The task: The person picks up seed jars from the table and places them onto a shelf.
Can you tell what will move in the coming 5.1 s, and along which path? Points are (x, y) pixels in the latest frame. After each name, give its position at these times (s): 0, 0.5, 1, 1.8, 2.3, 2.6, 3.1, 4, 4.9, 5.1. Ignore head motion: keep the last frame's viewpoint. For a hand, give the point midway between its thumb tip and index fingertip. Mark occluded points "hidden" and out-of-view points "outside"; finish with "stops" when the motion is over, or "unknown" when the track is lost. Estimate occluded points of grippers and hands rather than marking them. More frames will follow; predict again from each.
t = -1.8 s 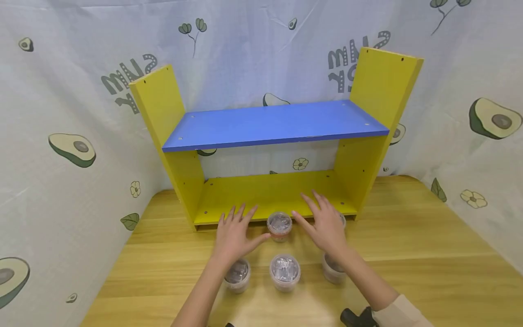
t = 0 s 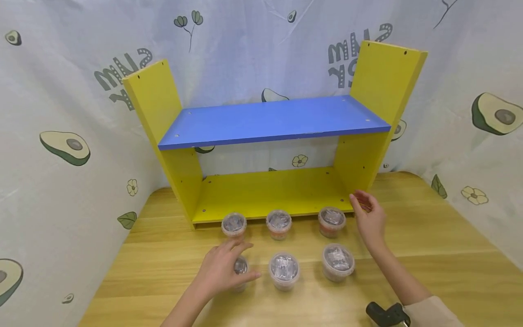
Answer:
clear seed jar with purple label: (237, 274) (237, 274) (237, 274) (237, 274) (237, 274) (237, 275) (237, 271) (237, 265) (235, 252) (231, 244)
left hand: (265, 261) (264, 267) (262, 272) (258, 273) (257, 272) (257, 273) (256, 269) (257, 265) (254, 253) (251, 246)
right hand: (364, 195) (373, 196) (375, 194) (377, 186) stops

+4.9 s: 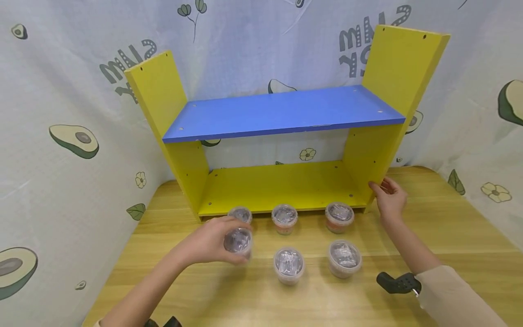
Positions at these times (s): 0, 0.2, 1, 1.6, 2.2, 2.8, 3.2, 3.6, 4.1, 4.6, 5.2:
clear seed jar with purple label: (239, 246) (235, 238) (230, 230) (224, 218) (221, 206) (220, 199) (222, 196) (221, 182) (214, 164) (212, 150) (212, 129)
left hand: (258, 248) (255, 241) (249, 233) (243, 219) (239, 207) (238, 200) (240, 194) (239, 180) (231, 159) (230, 143) (233, 119)

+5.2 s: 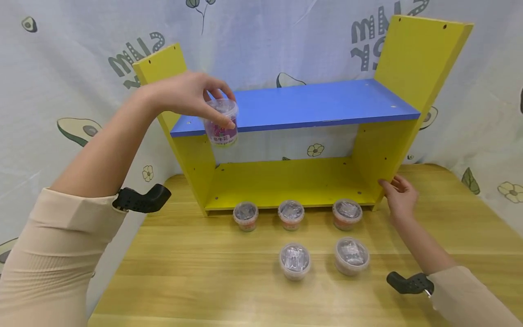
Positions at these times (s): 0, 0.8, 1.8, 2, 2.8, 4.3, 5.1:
clear seed jar with purple label: (221, 124) (223, 106) (221, 103) stops
left hand: (242, 113) (242, 92) (240, 89) (240, 89) (243, 78) (234, 66) (238, 116)

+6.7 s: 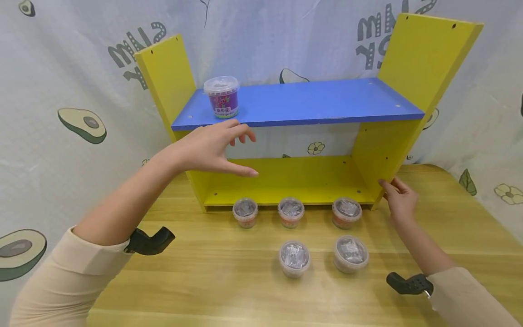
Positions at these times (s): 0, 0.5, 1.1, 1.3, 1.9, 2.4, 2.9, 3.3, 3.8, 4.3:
left hand: (263, 159) (272, 172) (286, 194) (291, 200) (301, 218) (312, 237) (316, 248) (318, 253) (318, 260) (319, 265)

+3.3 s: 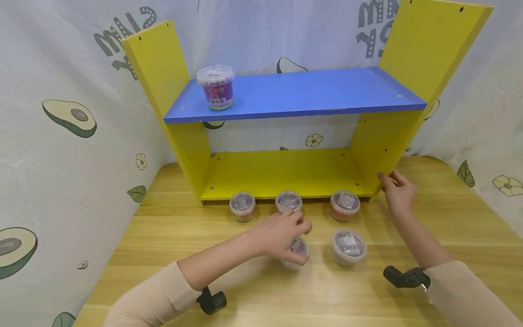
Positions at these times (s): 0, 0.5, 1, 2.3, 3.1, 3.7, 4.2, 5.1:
clear seed jar with purple label: (293, 253) (293, 253) (293, 253) (294, 253) (292, 242) (290, 218) (291, 191) (289, 156)
left hand: (316, 247) (316, 253) (318, 259) (317, 255) (317, 244) (313, 221) (315, 191) (318, 151)

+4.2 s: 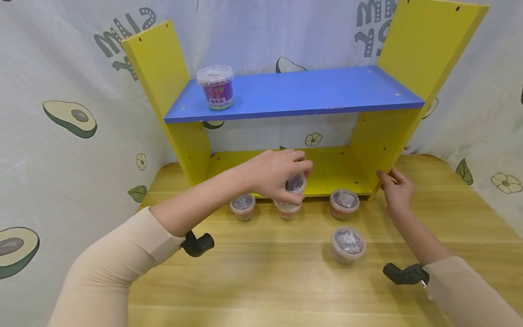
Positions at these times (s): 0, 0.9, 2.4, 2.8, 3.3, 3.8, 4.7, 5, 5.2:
clear seed jar with purple label: (291, 190) (289, 154) (282, 96) (278, 87) stops
left hand: (314, 189) (317, 150) (310, 81) (305, 72) (306, 73) (308, 71) (309, 71) (311, 70) (309, 63)

